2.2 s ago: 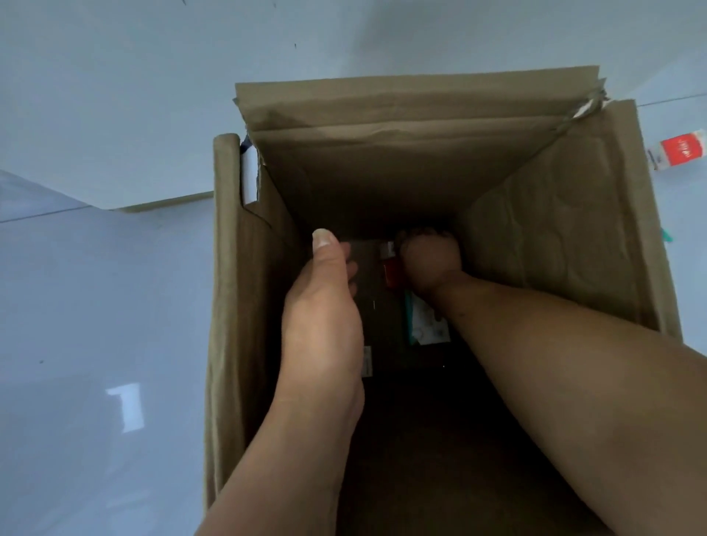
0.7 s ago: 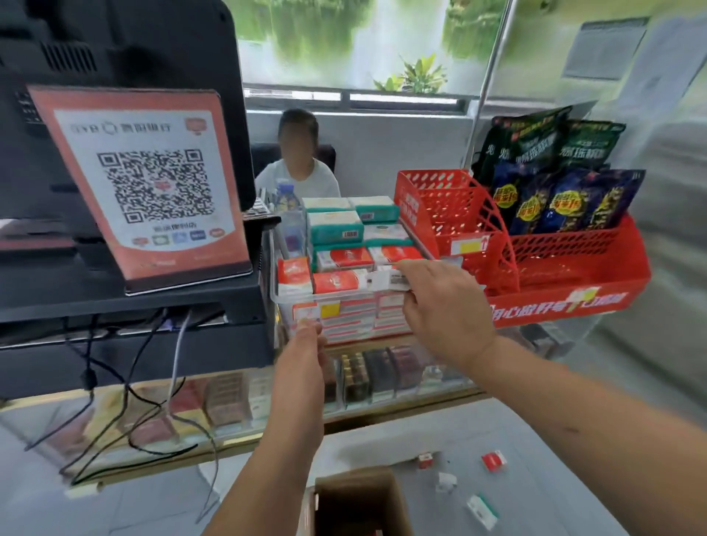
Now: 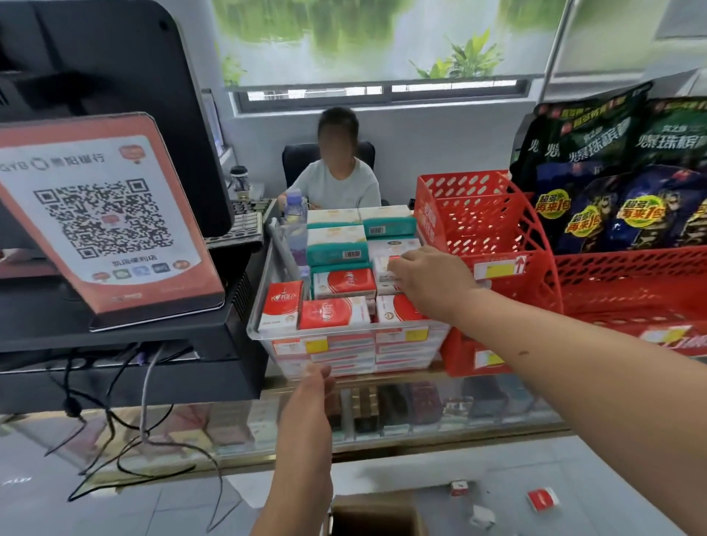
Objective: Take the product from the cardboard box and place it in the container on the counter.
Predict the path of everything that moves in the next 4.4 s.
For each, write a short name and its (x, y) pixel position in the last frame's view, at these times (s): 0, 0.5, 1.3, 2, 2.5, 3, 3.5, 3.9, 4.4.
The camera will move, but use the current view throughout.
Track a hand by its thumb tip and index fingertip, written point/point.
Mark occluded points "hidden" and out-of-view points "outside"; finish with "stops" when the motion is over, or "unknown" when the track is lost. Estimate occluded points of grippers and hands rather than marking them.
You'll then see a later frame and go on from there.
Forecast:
teal and white tissue pack: outside outside outside outside outside outside outside (382, 519) (369, 397)
left hand: (309, 362)/(335, 364) (310, 377)/(335, 381) (324, 511)/(340, 524) outside outside outside (336, 526)/(350, 534) (310, 482)/(332, 484) (287, 383)/(320, 383)
right hand: (405, 274)/(396, 269) (403, 316)/(401, 296) outside outside outside outside outside/(383, 534) outside/(375, 485) (387, 439)/(359, 358)

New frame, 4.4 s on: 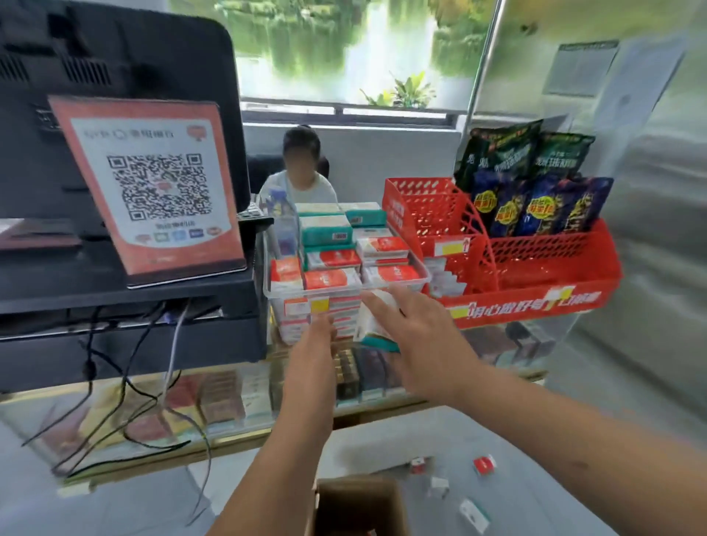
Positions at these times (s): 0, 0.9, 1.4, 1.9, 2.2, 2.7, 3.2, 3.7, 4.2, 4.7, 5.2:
teal and white tissue pack: (377, 322) (367, 220) (363, 224) (373, 223) stops
red and white tissue pack: outside outside outside outside outside outside outside (366, 535) outside (357, 518) (364, 406)
left hand: (318, 311)/(338, 317) (318, 213)/(336, 222) (323, 215)/(338, 223) (331, 267)/(353, 276) (331, 341)/(352, 352) (327, 448)/(337, 456) (329, 513)/(335, 521) (324, 518)/(333, 521) (325, 518)/(333, 520) (330, 490)/(342, 506) (323, 387)/(341, 393)
right hand: (390, 354)/(370, 292) (381, 235)/(352, 194) (376, 234)/(353, 207) (387, 263)/(368, 240) (394, 334)/(375, 310) (381, 490)/(371, 482) outside outside/(351, 533) outside/(348, 530) outside/(355, 498) (375, 424)/(359, 380)

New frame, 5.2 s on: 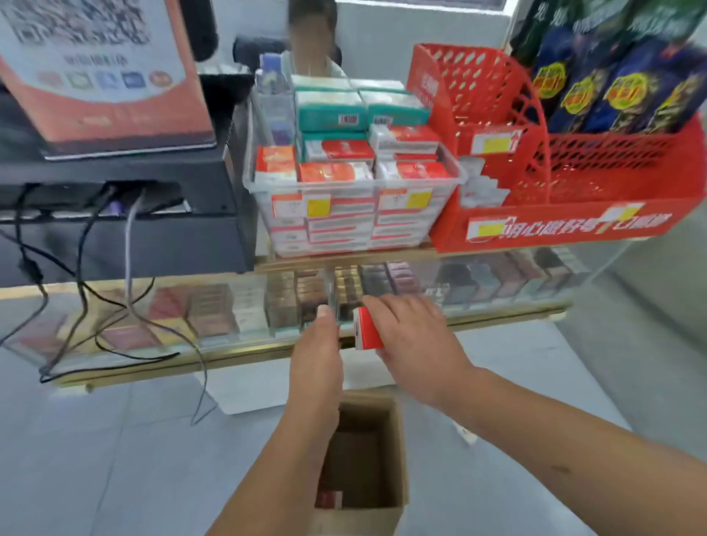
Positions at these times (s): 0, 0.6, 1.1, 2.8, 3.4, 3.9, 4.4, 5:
red and white tissue pack: (369, 328) (311, 99) (321, 123) hidden hidden hidden hidden (336, 133)
red and white tissue pack: (329, 500) (329, 500) (329, 500) (329, 500) hidden hidden (349, 426) (367, 292)
left hand: (320, 304)/(343, 312) (301, 193)/(335, 201) (300, 185)/(332, 195) (323, 419)/(330, 421) unknown
right hand: (381, 348)/(366, 299) (324, 129)/(301, 73) (329, 140)/(307, 94) (343, 486)/(338, 479) unknown

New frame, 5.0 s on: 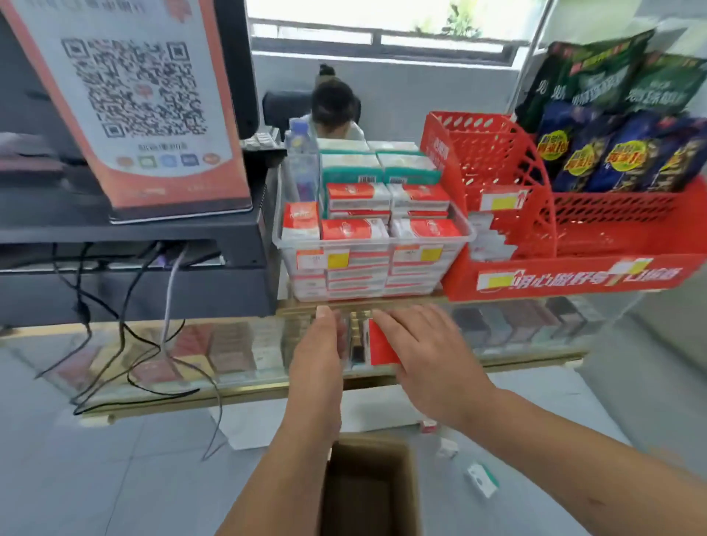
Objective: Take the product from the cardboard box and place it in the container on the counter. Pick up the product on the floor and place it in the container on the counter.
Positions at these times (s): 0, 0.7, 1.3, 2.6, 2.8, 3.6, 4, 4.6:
red and white tissue pack: (381, 341) (376, 209) (414, 211) (433, 218) stops
left hand: (322, 306)/(351, 310) (332, 237)/(358, 246) (380, 230)/(394, 240) (451, 342)/(468, 358) (462, 360)/(475, 376) (527, 398)/(530, 407) (498, 416)/(506, 427) (449, 440)/(450, 445)
right hand: (393, 360)/(378, 314) (381, 228)/(363, 175) (405, 227)/(394, 209) (489, 412)/(488, 378) (506, 432)/(500, 399) (589, 480)/(579, 451) (555, 467)/(546, 443) (468, 459)/(458, 445)

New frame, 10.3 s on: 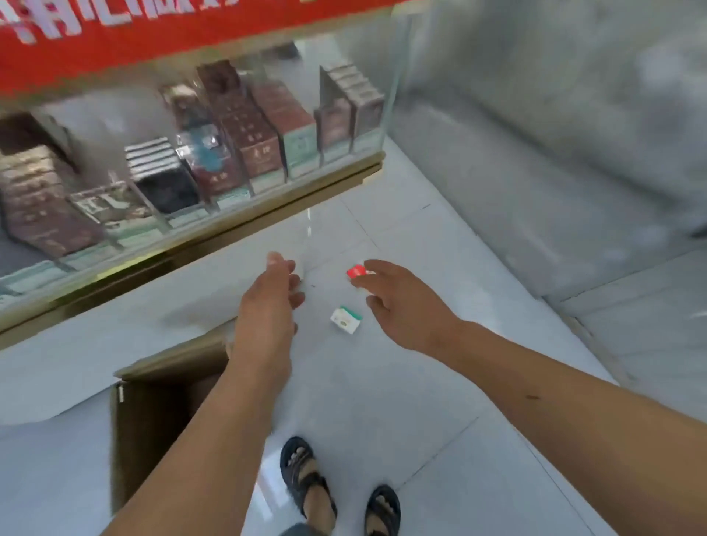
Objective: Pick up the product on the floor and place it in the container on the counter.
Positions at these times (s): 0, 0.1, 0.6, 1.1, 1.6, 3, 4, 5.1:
left hand: (271, 258)/(298, 264) (286, 263)/(308, 271) (311, 302)/(323, 306) (307, 307)/(314, 311) (303, 299)/(311, 302) unknown
right hand: (373, 295)/(353, 278) (378, 295)/(362, 282) (358, 325)/(344, 314) (339, 331)/(331, 313) (336, 319)/(333, 309) unknown

